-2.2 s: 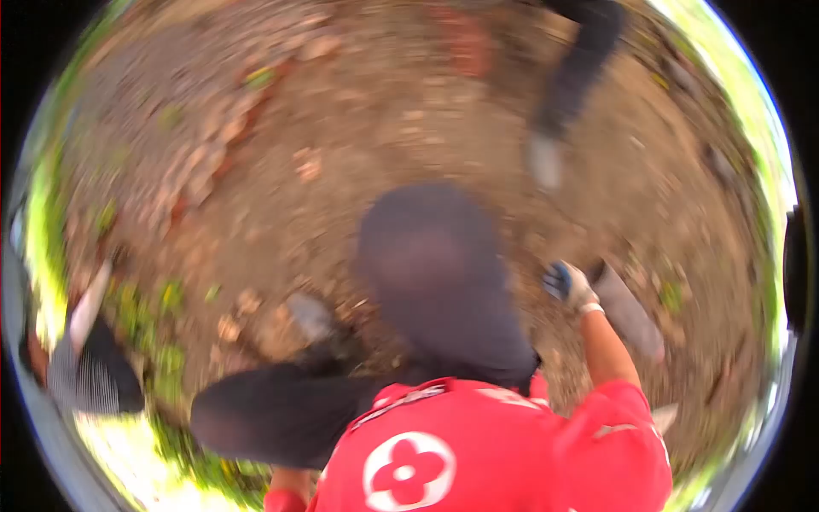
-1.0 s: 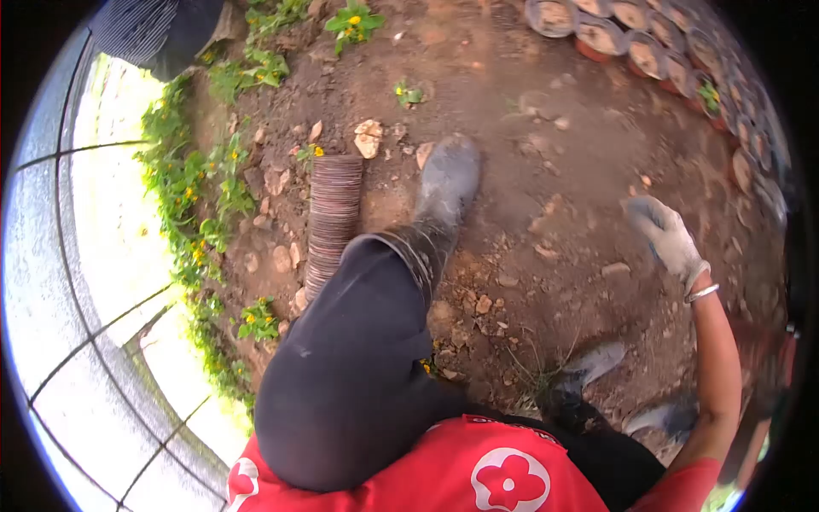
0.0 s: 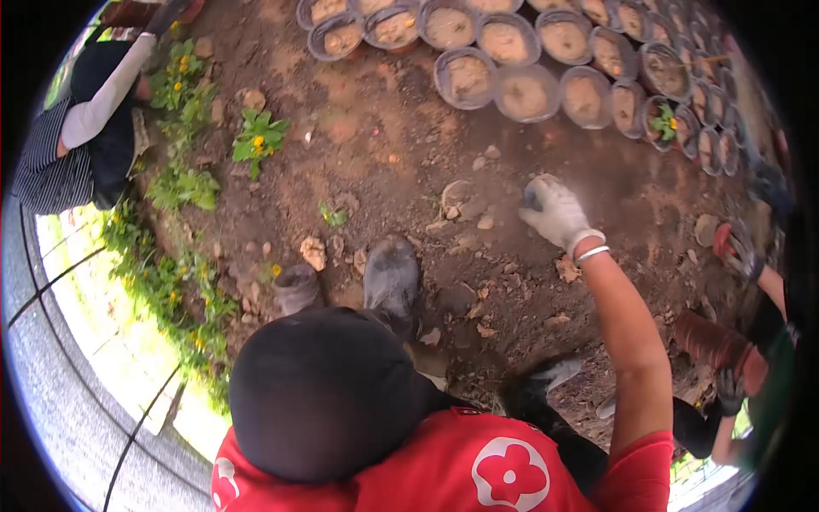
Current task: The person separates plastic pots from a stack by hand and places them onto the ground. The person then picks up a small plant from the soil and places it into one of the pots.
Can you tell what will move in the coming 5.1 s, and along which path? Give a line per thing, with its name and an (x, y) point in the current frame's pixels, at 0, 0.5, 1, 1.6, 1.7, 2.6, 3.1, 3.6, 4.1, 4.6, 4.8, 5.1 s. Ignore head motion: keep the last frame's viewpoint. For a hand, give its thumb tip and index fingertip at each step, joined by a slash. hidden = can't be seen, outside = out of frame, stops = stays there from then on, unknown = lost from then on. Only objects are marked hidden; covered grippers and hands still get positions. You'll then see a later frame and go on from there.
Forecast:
terracotta plastic pot: (465, 77) (465, 77) (465, 77) (465, 77) (465, 77) (475, 112) (562, 234) (578, 232) (576, 246) (588, 248) (585, 252) (566, 248)
terracotta plastic pot: (525, 93) (525, 93) (525, 93) (525, 93) (525, 93) (525, 93) (525, 93) (525, 93) (525, 93) (532, 88) (469, 115) (457, 119)
left hand: (430, 255)/(424, 246) (411, 296)/(407, 282) (386, 323)/(383, 305) (350, 283)/(350, 263) (347, 272)/(345, 251) (457, 104)/(458, 88) (551, 234)/(536, 166) (563, 247)/(572, 177) (559, 250)/(576, 193) (549, 145)/(574, 129) (473, 128)/(493, 107) (454, 162)/(489, 142)
right hand: (524, 212)/(532, 193) (480, 306)/(500, 274) (466, 335)/(485, 295) (465, 335)/(481, 294) (471, 336)/(483, 294) (550, 282)/(563, 247) (569, 234)/(564, 218) (595, 227)/(576, 215) (604, 235)/(584, 218) (610, 243)/(592, 230) (603, 246)/(587, 233) (586, 243)/(568, 229)

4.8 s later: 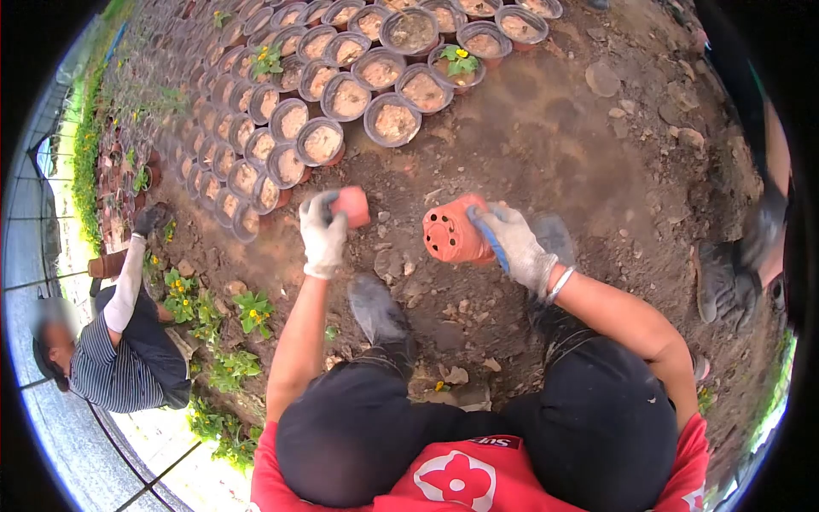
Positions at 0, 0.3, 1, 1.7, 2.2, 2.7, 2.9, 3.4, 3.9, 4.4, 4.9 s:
terracotta plastic pot: (458, 230) (451, 240) (462, 235) (452, 209) (471, 183) (498, 141) (509, 167) (500, 203) (496, 207) (482, 196) (451, 193)
terracotta plastic pot: (348, 207) (342, 216) (327, 240) (407, 197) (426, 191) (482, 148) hidden hidden hidden hidden hidden
terracotta plastic pot: (393, 120) (393, 120) (393, 120) (393, 120) (393, 120) (393, 120) (389, 117) (373, 153) (356, 196) (385, 172) (439, 196)
left hand: (343, 219)/(340, 196) (349, 250)/(358, 218) (333, 236)/(320, 225) (415, 213)/(367, 167) (443, 220)/(402, 172) (434, 185)/(429, 127) (393, 146)/(408, 117) (396, 211)/(405, 191) (366, 200)/(354, 175) (382, 180)/(349, 145) (460, 230)/(453, 196)
right hand: (471, 211)/(464, 212) (464, 220)/(456, 221) (476, 239)/(472, 221) (464, 201)/(450, 189) (464, 186)/(456, 187) (497, 151)/(483, 145) (508, 185)/(502, 182) (498, 211)/(493, 201) (495, 208)/(490, 199) (494, 204)/(478, 189) (460, 212)/(448, 182)

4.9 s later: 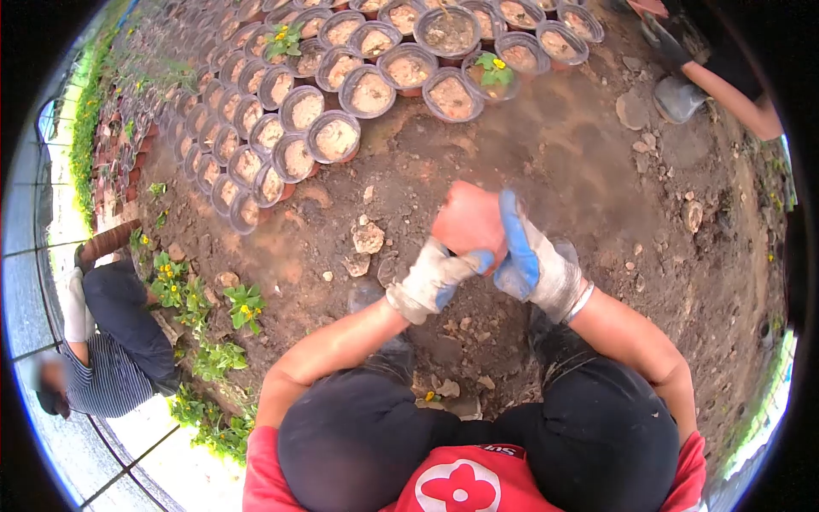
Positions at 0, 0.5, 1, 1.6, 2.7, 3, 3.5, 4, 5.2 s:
terracotta plastic pot: (484, 223) (507, 221) (506, 233) (511, 231) (512, 216) (545, 181) (570, 180) (613, 211) (565, 203)
terracotta plastic pot: (334, 137) (335, 140) (347, 172) (389, 190) (472, 212) hidden hidden hidden hidden
plastic pot with soil and a stick: (448, 31) (448, 31) (448, 31) (448, 31) (448, 31) (448, 31) outside outside outside
left hand: (483, 258)/(475, 217) (346, 154)/(360, 123) (381, 185)/(390, 156) (400, 205)/(394, 184) (485, 253)/(472, 196) (452, 121)/(441, 68) (402, 12)/(404, 6) outside (457, 189)/(478, 171)
right hand: (487, 241)/(478, 207) (513, 216)/(503, 204) (514, 228)/(502, 217) (519, 233)/(508, 222) (482, 227)/(474, 217) (550, 178)/(531, 161) (573, 208)/(571, 178) (616, 245)/(619, 211) (553, 221)/(553, 212)

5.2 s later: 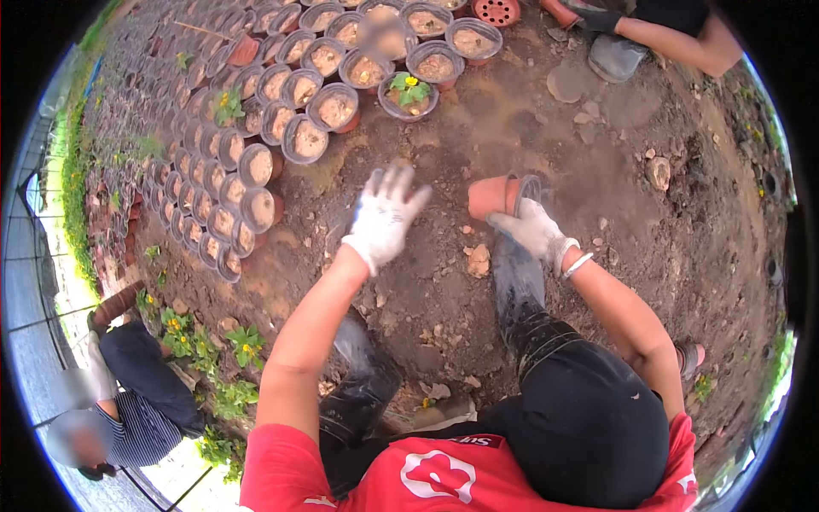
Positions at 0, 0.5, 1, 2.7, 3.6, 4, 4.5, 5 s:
terracotta plastic pot: (502, 198) (485, 209) (492, 204) (491, 211) (480, 239) (496, 232) (508, 221) (501, 210)
terracotta plastic pot: hidden (367, 205) (345, 203) (466, 209) hidden hidden hidden hidden
terracotta plastic pot: hidden hidden (468, 260) hidden (442, 282) (462, 241) (466, 221) (457, 202)
left hand: (394, 211)/(411, 189) (377, 211)/(366, 182) (340, 213)/(326, 198) (492, 234)/(484, 210) (445, 259)/(447, 246) (471, 268)/(441, 208) (492, 258)/(457, 192) (494, 234)/(438, 157)
right hand: (490, 219)/(494, 209) (483, 232)/(482, 218) (488, 204)/(487, 202) (496, 237)/(483, 204) (479, 279)/(471, 260) (485, 239)/(478, 235) (498, 220)/(488, 215) (496, 202)/(474, 199)

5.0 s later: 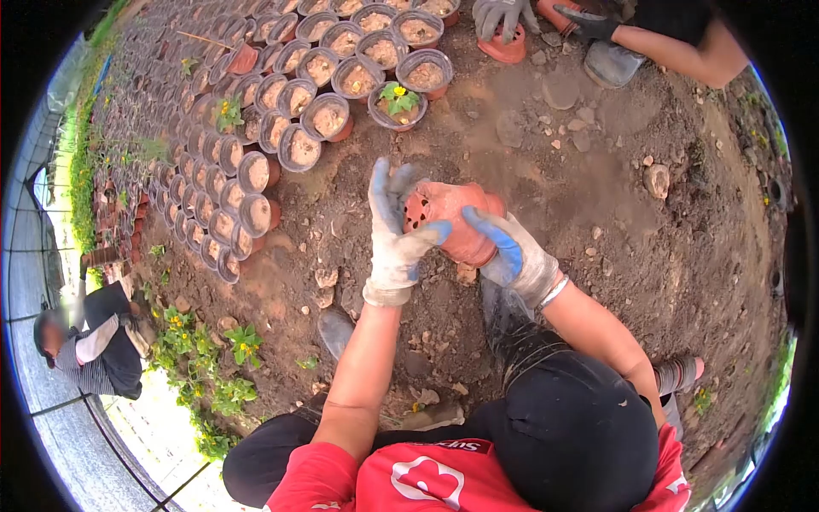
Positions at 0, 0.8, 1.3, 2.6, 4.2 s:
terracotta plastic pot: (479, 220) (520, 195) (518, 171) (511, 201) (524, 180)
plastic pot with yellow-flowered plant: (397, 105) (397, 105) (471, 201) (443, 239) (511, 171)
left hand: (471, 245)/(416, 168) (438, 161)/(400, 126) (450, 228)/(442, 208) (445, 269)/(456, 219) (474, 171)/(438, 130)
right hand: (473, 213)/(453, 209) (521, 199)/(514, 177) (503, 182)/(503, 169) (505, 202)/(502, 185) (522, 201)/(523, 172)

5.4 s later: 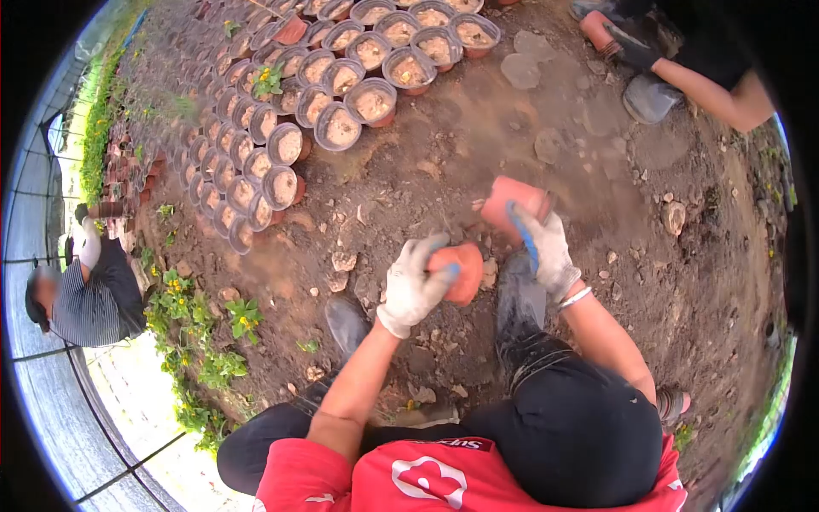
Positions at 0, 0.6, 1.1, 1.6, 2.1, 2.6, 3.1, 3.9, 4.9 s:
terracotta plastic pot: (514, 207) (518, 218) (499, 226) (473, 215) (518, 210) (500, 215) (534, 203) (510, 230) (529, 217)
terracotta plastic pot: (456, 273) (435, 224) (449, 207) (457, 210) hidden hidden hidden hidden hidden
terracotta plastic pot: (338, 127) (338, 127) (338, 127) (338, 127) (343, 136) (472, 254) (466, 271) (462, 212) (516, 204)
terracotta plastic pot: (371, 102) (371, 102) (371, 102) (371, 102) (371, 102) (371, 102) (371, 102) (371, 102) (376, 149)
left hand: (458, 272)/(438, 234) (437, 238)/(411, 191) (473, 229)/(409, 165) (472, 240)/(460, 210) (354, 158)/(343, 156) (450, 277)/(436, 226) (467, 263)/(451, 231) (464, 225)/(420, 169) (367, 150)/(370, 131)
right hand: (511, 209)/(509, 202) (517, 234)/(518, 213) (497, 217)/(482, 207) (479, 244)/(467, 216) (527, 234)/(515, 202) (485, 237)/(484, 216) (535, 205)/(530, 196) (508, 228)/(500, 216) (539, 246)/(531, 210)

